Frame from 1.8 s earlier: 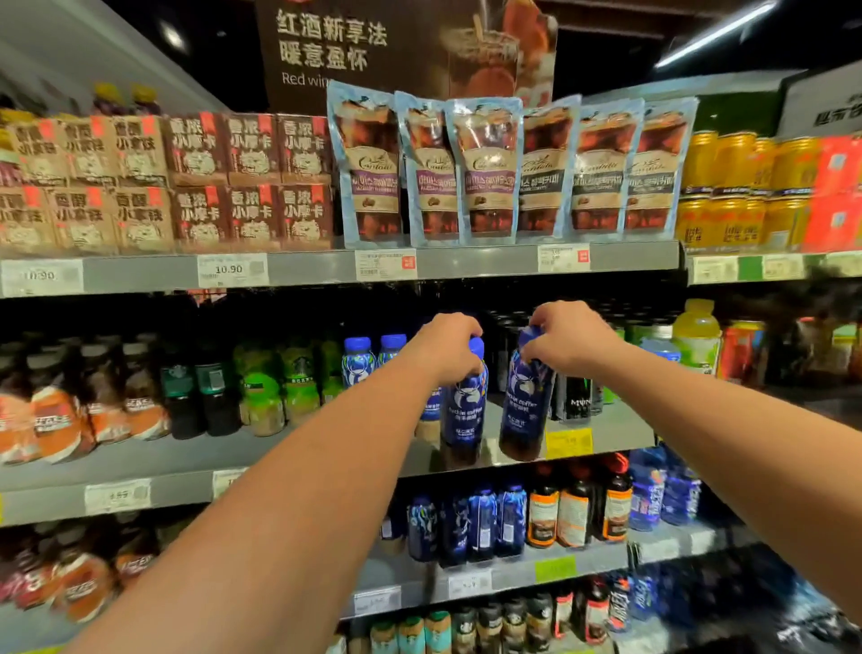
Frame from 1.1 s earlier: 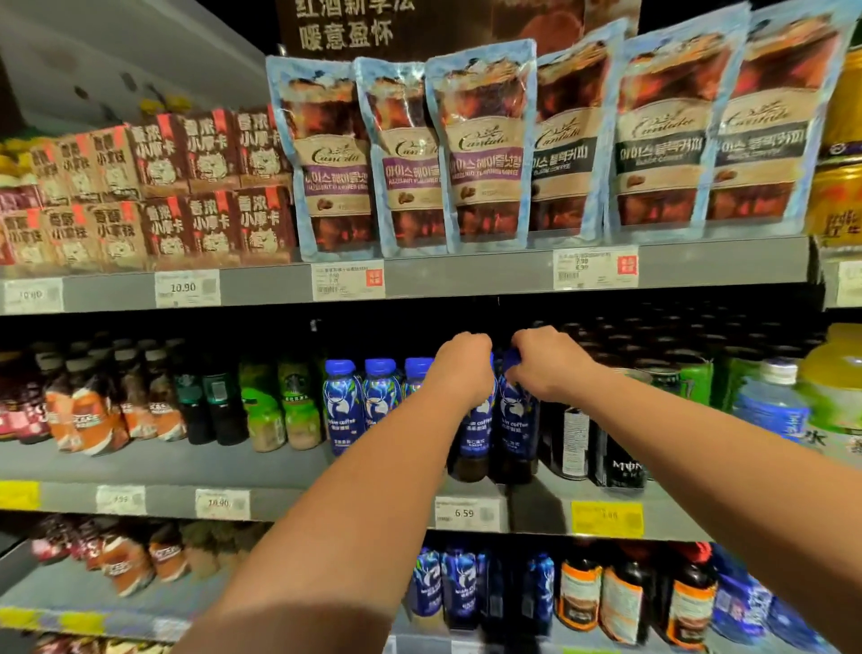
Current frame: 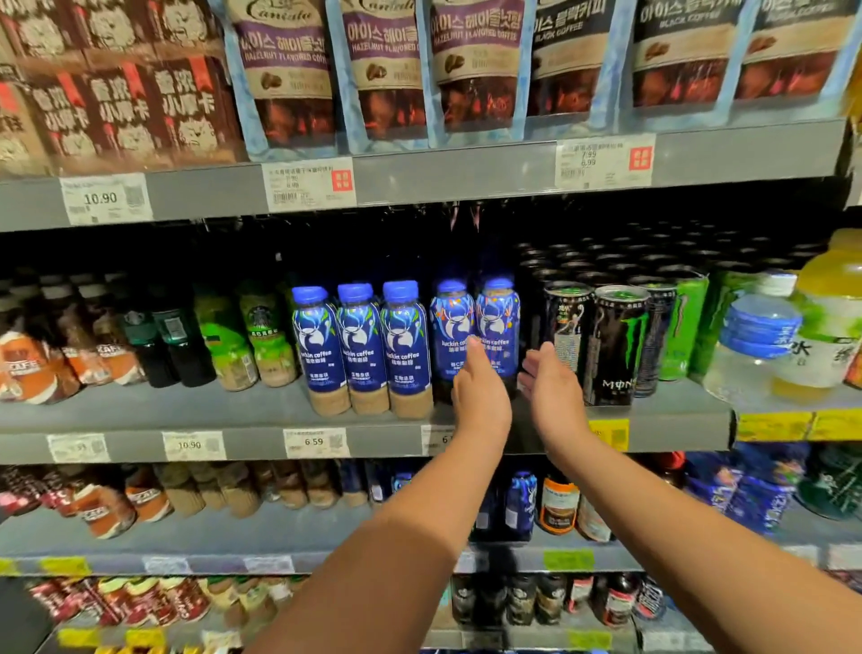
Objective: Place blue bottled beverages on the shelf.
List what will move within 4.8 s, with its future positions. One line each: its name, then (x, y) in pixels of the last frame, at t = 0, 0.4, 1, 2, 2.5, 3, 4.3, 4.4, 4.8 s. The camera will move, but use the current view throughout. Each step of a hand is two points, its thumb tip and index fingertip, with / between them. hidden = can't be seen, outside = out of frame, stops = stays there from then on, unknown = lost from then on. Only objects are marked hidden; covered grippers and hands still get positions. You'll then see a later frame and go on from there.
blue Luckin black coffee bottle: (453, 333) (450, 339) (450, 339) (441, 331) (434, 350) stops
blue Luckin black coffee bottle: (497, 330) (496, 322) (489, 307) (471, 337) stops
left hand: (472, 339)/(488, 355) (470, 329)/(491, 342) (475, 316)/(493, 329) (453, 356)/(462, 365) (399, 448)/(396, 430) outside outside outside outside
right hand: (541, 343)/(509, 362) (528, 332)/(501, 347) (518, 318)/(495, 336) (490, 336)/(474, 363) (469, 461)/(490, 465) outside/(424, 639) outside outside outside

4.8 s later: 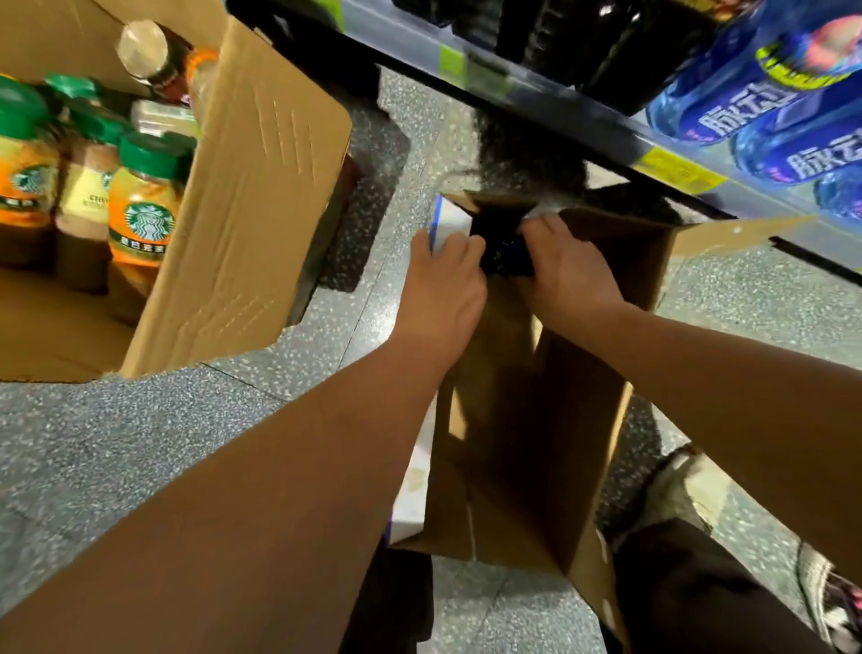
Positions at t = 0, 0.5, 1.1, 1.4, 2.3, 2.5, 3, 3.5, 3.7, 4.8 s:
blue Luckin latte bottle: (506, 253) (688, 241) hidden hidden hidden hidden hidden hidden hidden hidden
left hand: (461, 279)/(465, 268) (495, 321)/(537, 234) unknown
right hand: (519, 267)/(519, 234) (674, 266)/(715, 187) unknown

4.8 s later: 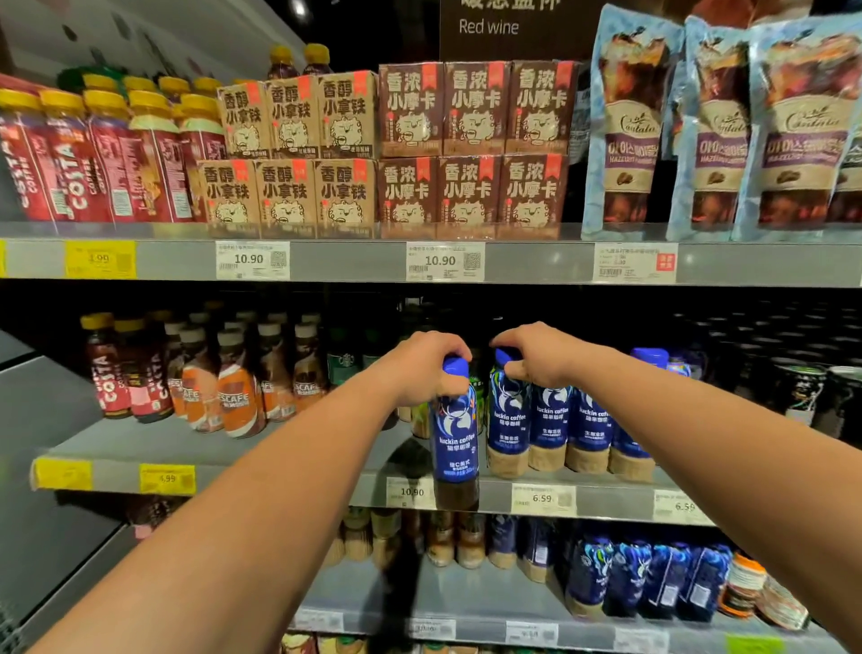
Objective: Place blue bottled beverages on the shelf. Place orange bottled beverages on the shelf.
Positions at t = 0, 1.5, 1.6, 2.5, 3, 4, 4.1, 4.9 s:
blue Luckin black coffee bottle: (455, 434) (768, 411) (755, 404) (720, 403) (713, 396) (705, 406) stops
left hand: (465, 383)/(468, 361) (740, 376)/(758, 395) (734, 375)/(743, 387) (687, 403)/(698, 415) (697, 400)/(708, 414) (576, 631)/(542, 615) outside outside
right hand: (506, 365)/(489, 336) (747, 433)/(751, 404) (738, 426)/(742, 395) (747, 418)/(728, 442) (741, 404)/(709, 423) (644, 628)/(646, 613) outside outside

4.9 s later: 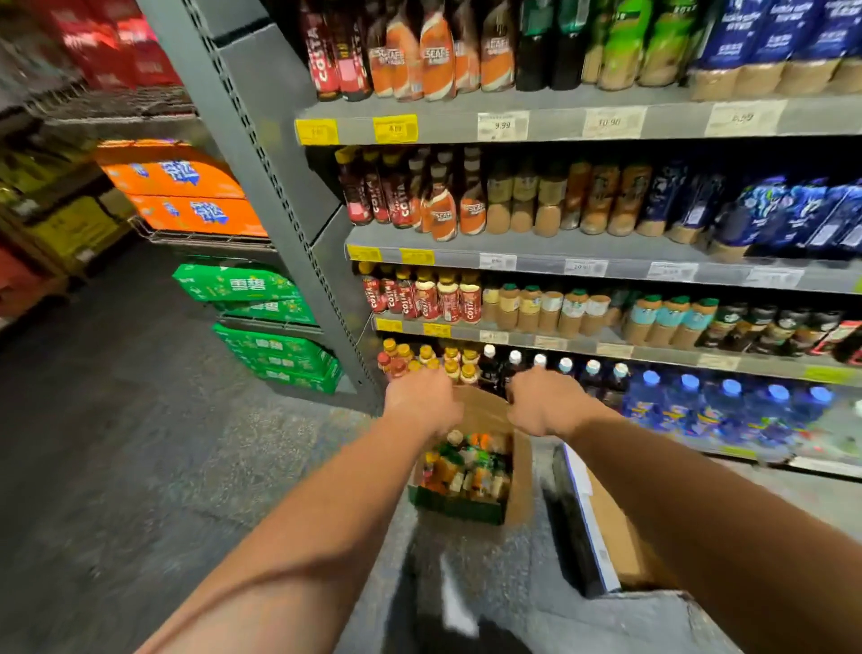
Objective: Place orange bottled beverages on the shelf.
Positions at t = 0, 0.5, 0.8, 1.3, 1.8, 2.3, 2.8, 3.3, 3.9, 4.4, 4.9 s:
orange Starbucks bottle: hidden hidden (448, 436) (450, 476) (451, 473) (447, 405) (453, 346) (507, 289) (543, 231) (598, 205) (601, 212)
orange Starbucks bottle: hidden (478, 475) (478, 475) (482, 491) (475, 481) (471, 411) (488, 352) (559, 294) (587, 235) (635, 205) (635, 209)
left hand: (458, 397)/(440, 404) (456, 405)/(442, 409) (446, 435)/(445, 431) (447, 488)/(438, 471) (452, 473)/(454, 470) (456, 407)/(457, 401) (465, 351)/(465, 336) (527, 301)/(518, 276) (556, 241)/(551, 218) (616, 214)/(608, 196) (615, 222)/(605, 206)
right hand: (513, 406)/(524, 411) (495, 407)/(500, 412) (479, 453)/(486, 454) (470, 494)/(491, 498) (457, 482)/(476, 487) (450, 423)/(456, 415) (463, 368)/(473, 353) (515, 314)/(548, 288) (556, 253)/(581, 233) (614, 229)/(628, 206) (616, 227)/(626, 208)

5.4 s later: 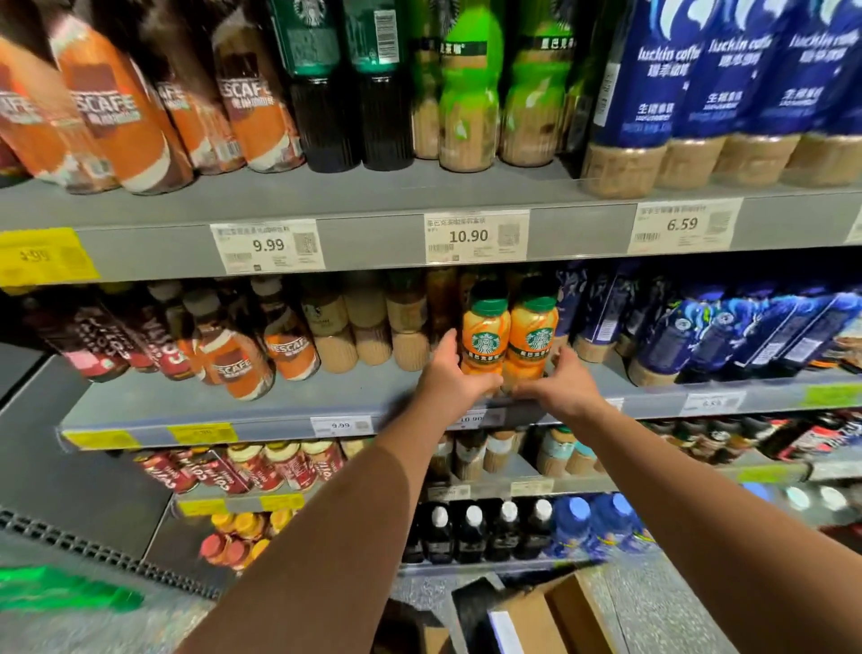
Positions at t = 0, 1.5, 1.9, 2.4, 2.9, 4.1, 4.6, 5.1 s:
orange Starbucks bottle: (387, 648) (387, 648) (387, 648) (380, 649) (380, 650) outside outside outside
left hand: (505, 378)/(466, 332) outside outside outside outside outside outside outside/(321, 642)
right hand: (505, 392)/(536, 357) outside outside outside/(405, 630) outside/(408, 631) outside outside outside

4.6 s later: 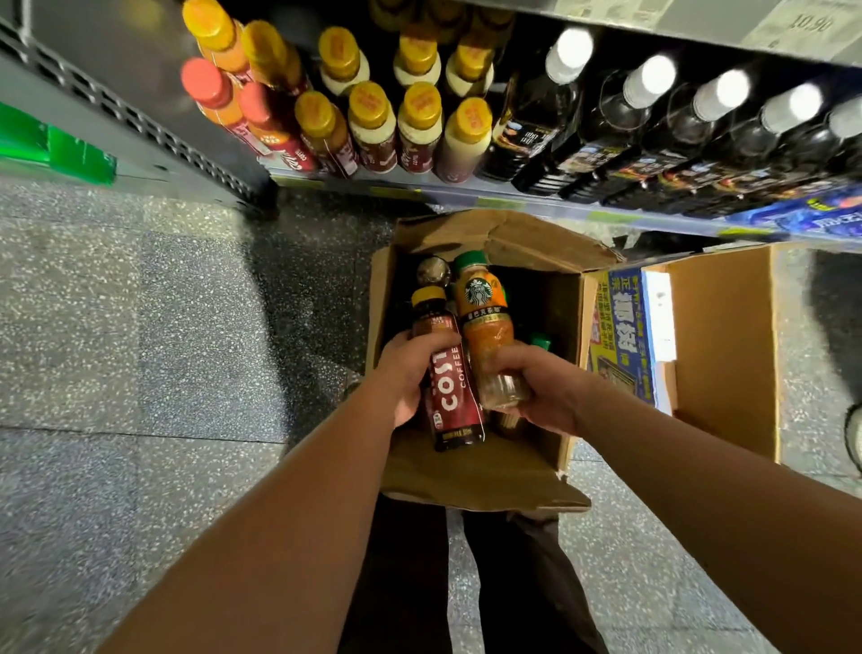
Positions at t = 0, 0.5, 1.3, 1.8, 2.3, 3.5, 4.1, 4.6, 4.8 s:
orange Starbucks bottle: (486, 330) (516, 309) hidden hidden hidden hidden hidden hidden hidden
red Costa coffee bottle: (446, 369) (445, 310) hidden hidden hidden hidden hidden hidden hidden
left hand: (463, 341)/(450, 339) (481, 291)/(466, 271) unknown
right hand: (476, 370)/(469, 353) (481, 356)/(478, 332) unknown

